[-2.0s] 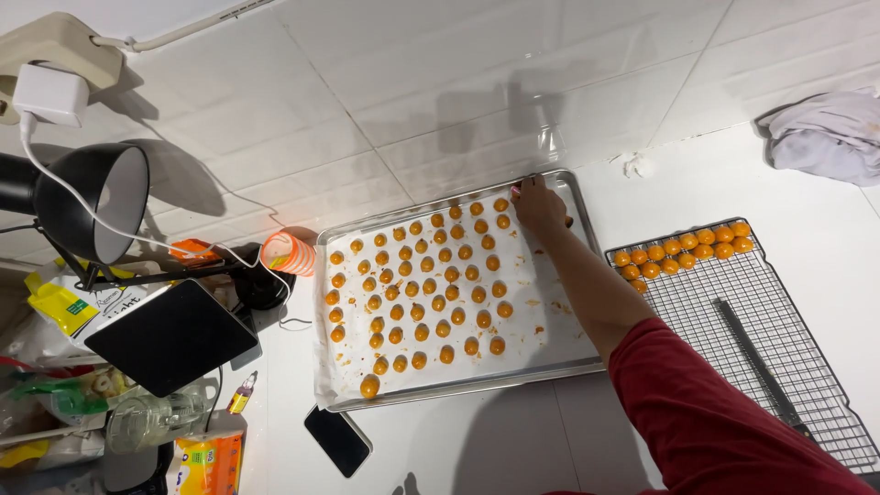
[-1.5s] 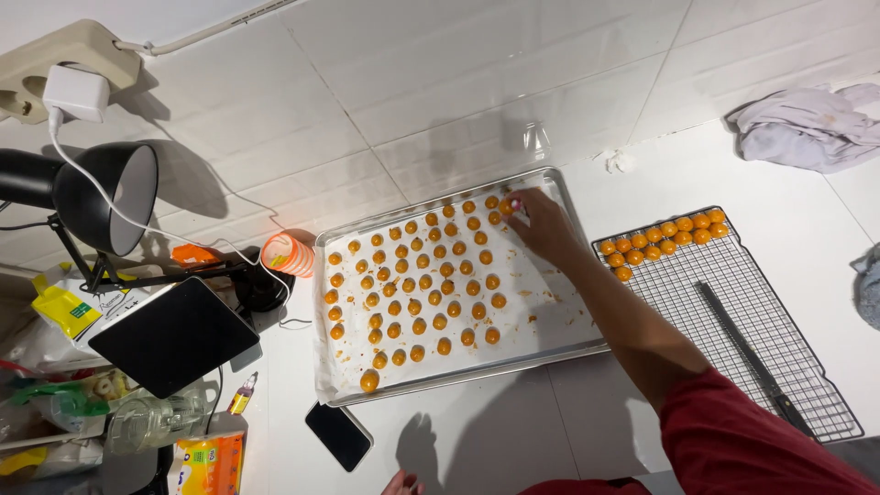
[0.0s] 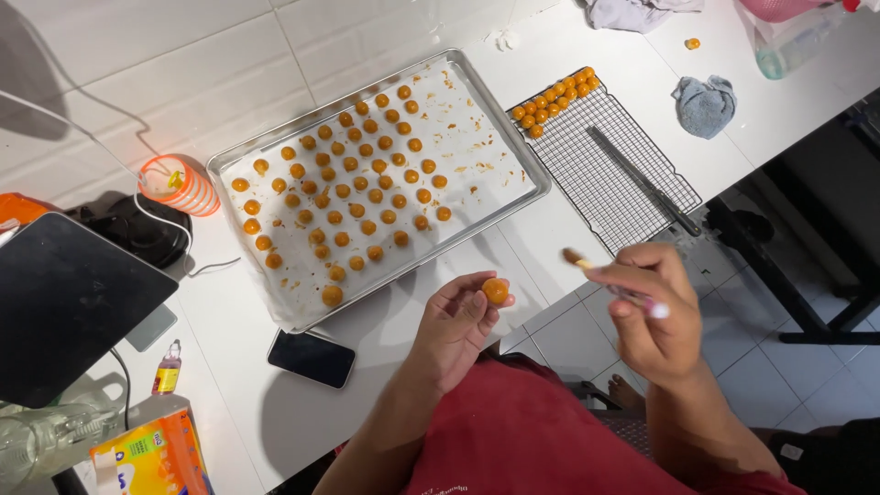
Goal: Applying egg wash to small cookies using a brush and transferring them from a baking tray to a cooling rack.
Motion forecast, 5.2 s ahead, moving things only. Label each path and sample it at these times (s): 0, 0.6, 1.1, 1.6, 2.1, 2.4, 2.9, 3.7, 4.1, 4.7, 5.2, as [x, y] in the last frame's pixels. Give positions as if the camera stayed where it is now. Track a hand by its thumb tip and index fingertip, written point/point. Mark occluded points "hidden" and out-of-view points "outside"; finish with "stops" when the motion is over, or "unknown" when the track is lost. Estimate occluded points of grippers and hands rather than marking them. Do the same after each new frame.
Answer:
pastry brush with pink handle: [615, 285] [569, 291] [575, 292] [571, 275] [581, 272] [577, 272] [579, 288] [588, 284] [579, 284] [588, 267] [591, 261]
small round golden cookie: [495, 290] [499, 273] [497, 275] [498, 276] [503, 275] [506, 282] [504, 282] [508, 288] stops
left hand: [482, 292]/[493, 272] [489, 282]/[495, 259] [487, 284]/[491, 257] [494, 286]/[498, 258] [498, 286]/[502, 259] [496, 289]/[502, 262] [497, 290]/[502, 264] [502, 297]/[508, 271] [506, 297]/[512, 270] [507, 292]/[514, 263] [499, 303]/[510, 272]
right hand: [619, 295]/[593, 273] [592, 295]/[586, 291] [593, 283]/[588, 283] [595, 278]/[590, 278] [599, 275]/[594, 275] [601, 277]/[592, 278] [609, 285]/[599, 285] [620, 279]/[607, 278] [611, 276]/[600, 277] [612, 267]/[599, 265] [616, 264]/[602, 260]

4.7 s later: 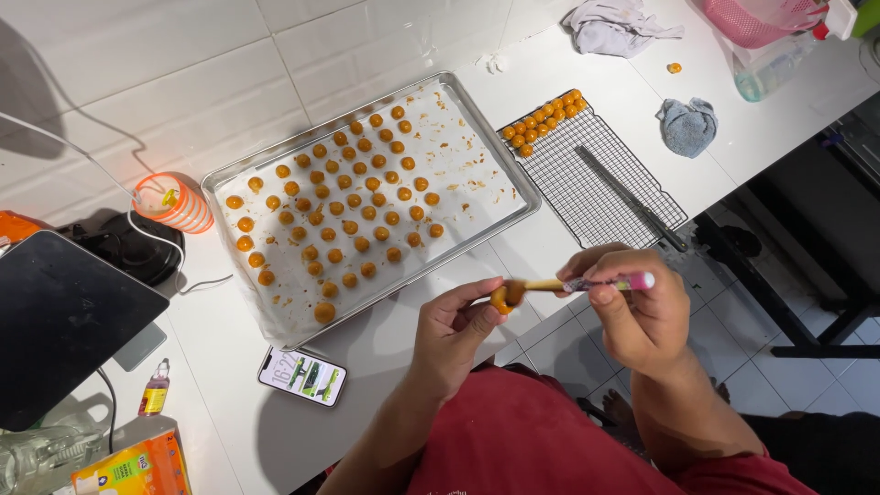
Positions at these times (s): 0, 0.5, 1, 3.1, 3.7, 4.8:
pastry brush with pink handle: [577, 285] [580, 279] [542, 316] [550, 121] [423, 131] [504, 274]
small round golden cookie: [502, 300] [501, 306] [501, 301] hidden [537, 145] [537, 145]
small round golden cookie: [404, 125] [404, 125] [404, 125] [404, 125] [405, 126] [481, 273]
left hand: [499, 310]/[506, 281] [492, 320]/[502, 289] [489, 310]/[495, 286] [390, 390]/[381, 392] [367, 383]/[360, 381] [445, 296]/[452, 285]
right hand: [601, 285]/[588, 283] [604, 282]/[591, 278] [534, 325]/[529, 286] [544, 127]/[546, 114] [400, 136]/[402, 118] [483, 284]/[475, 271]

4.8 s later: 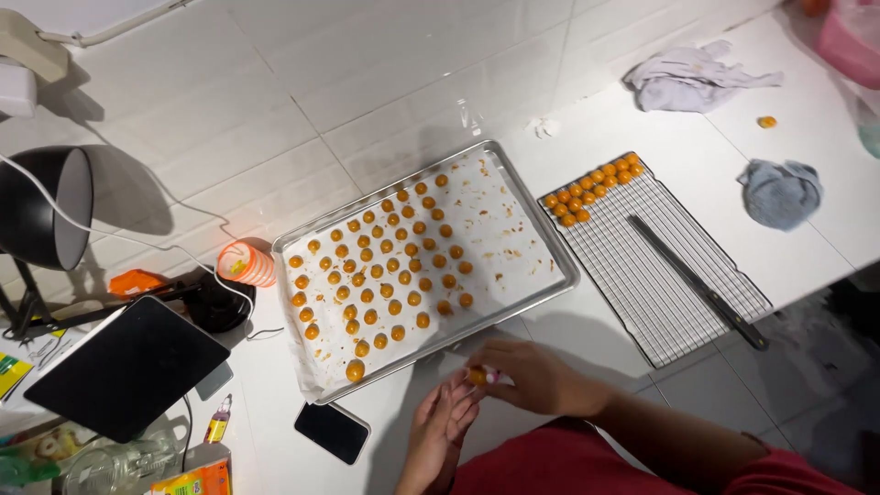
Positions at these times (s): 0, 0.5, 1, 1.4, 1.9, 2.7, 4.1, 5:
pastry brush with pink handle: [500, 378] [499, 438] outside outside outside outside outside [493, 492]
small round golden cookie: [476, 375] [475, 433] [465, 423] [452, 452] [467, 449] [458, 457] [459, 458] [458, 443]
left hand: [448, 387]/[464, 370] [467, 423]/[481, 413] [455, 434]/[468, 404] [449, 468]/[462, 425] [462, 467]/[473, 425] [453, 467]/[464, 432] [447, 466]/[469, 427] [452, 461]/[465, 423]
right hand: [478, 387]/[471, 372] [473, 463]/[472, 417] outside outside outside outside outside outside

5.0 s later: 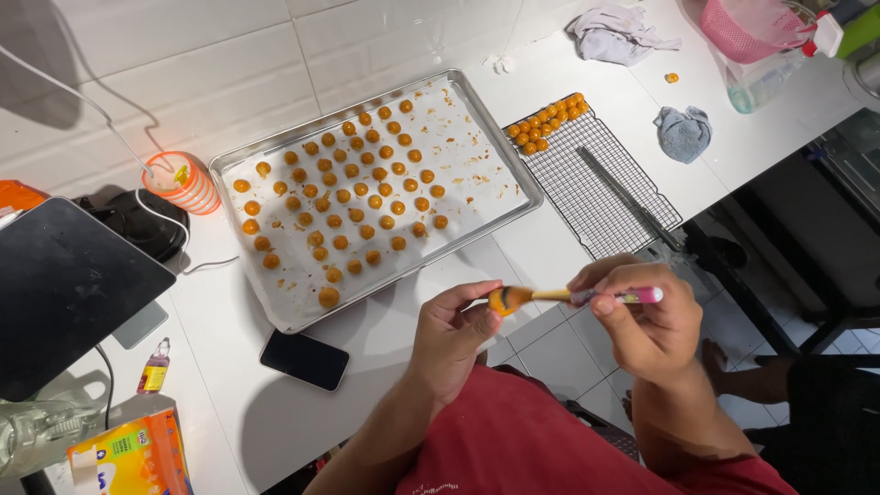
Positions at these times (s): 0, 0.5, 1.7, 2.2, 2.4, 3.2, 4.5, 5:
pastry brush with pink handle: [582, 296] [586, 285] [576, 285] [577, 266] [577, 264] [553, 278] [563, 134] [597, 132]
small round golden cookie: [500, 301] [498, 300] [492, 284] [500, 287] [500, 284] [518, 279] [549, 140] [560, 131]
left hand: [498, 316]/[500, 287] [495, 309]/[499, 282] [486, 299]/[489, 271] [497, 303]/[499, 272] [497, 299]/[501, 267] [514, 289]/[506, 267] [446, 305]/[432, 294] [437, 309]/[420, 301]
right hand: [601, 296]/[601, 294] [606, 282]/[606, 282] [603, 280]/[601, 278] [595, 257]/[596, 251] [594, 257]/[595, 246] [523, 287]/[521, 258] [546, 149]/[556, 135] [578, 140]/[574, 118]

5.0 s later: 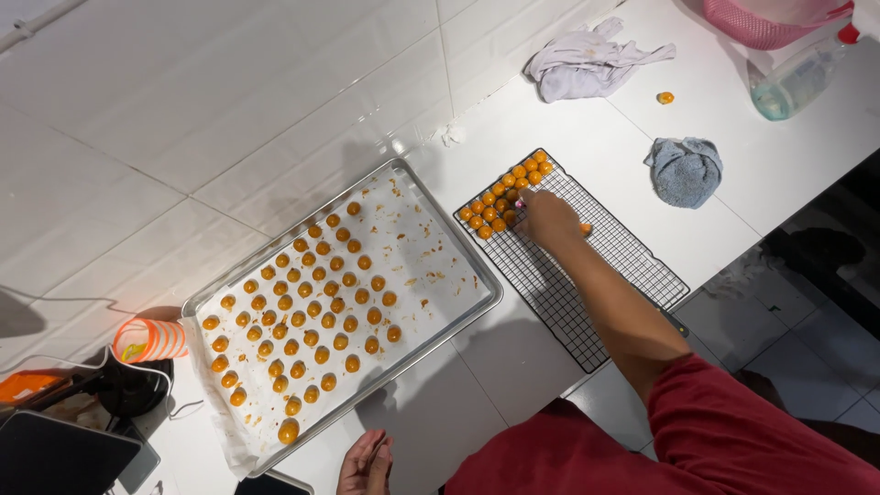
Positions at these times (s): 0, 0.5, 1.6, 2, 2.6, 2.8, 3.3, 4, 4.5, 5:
pastry brush with pink handle: [550, 214] [545, 245] [384, 207] [367, 287] outside outside outside outside outside outside
small round golden cookie: [353, 208] [353, 208] [354, 210] [335, 293] [376, 481] outside outside outside outside outside
left hand: [384, 448]/[373, 433] [378, 453]/[367, 438] outside [340, 475]/[343, 452] [377, 492]/[390, 449] outside outside outside outside outside
right hand: [528, 229]/[522, 201] [522, 258]/[504, 221] [352, 214]/[360, 203] [342, 301]/[328, 283] outside/[373, 477] outside outside outside outside outside

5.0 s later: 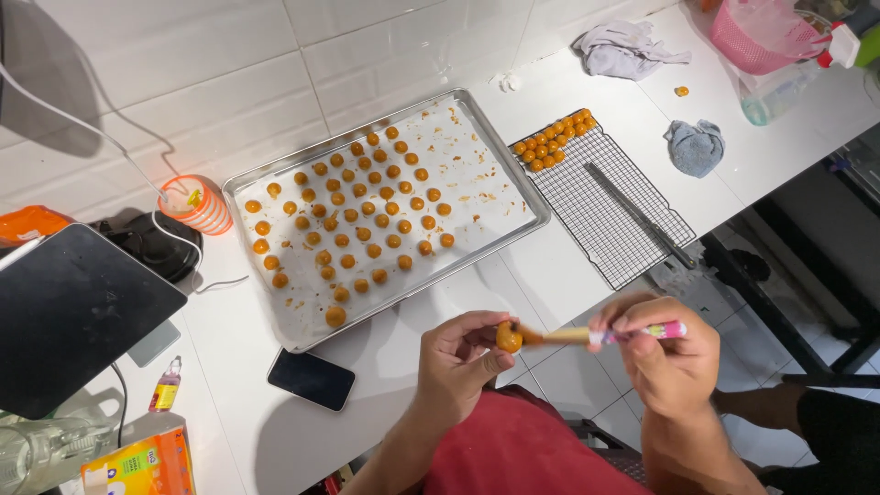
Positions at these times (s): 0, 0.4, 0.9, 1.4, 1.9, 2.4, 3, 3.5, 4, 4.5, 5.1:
pastry brush with pink handle: [601, 336] [597, 304] [603, 336] [594, 316] [593, 315] [600, 337] [602, 345] [597, 343] [591, 300] [624, 315] [622, 244]
small round golden cookie: [509, 337] [508, 338] [511, 337] [511, 334] [509, 334] [508, 332] [506, 333] [508, 334] [505, 335] [532, 327] [582, 249]
left hand: [512, 360]/[505, 319] [513, 360]/[504, 321] [515, 360]/[507, 320] [515, 355]/[506, 318] [512, 355]/[503, 318] [512, 354]/[505, 317] [510, 354]/[503, 318] [510, 353]/[505, 318] [508, 355]/[501, 319] [531, 340]/[529, 315] [580, 260]/[562, 242]
right hand: [640, 339]/[618, 334] [616, 322]/[606, 314] [639, 329]/[621, 333] [622, 322]/[608, 315] [628, 319]/[611, 316] [639, 331]/[619, 334] [647, 341]/[616, 343] [638, 331]/[613, 333] [615, 316]/[602, 305] [607, 316]/[591, 302] [593, 257]/[586, 235]

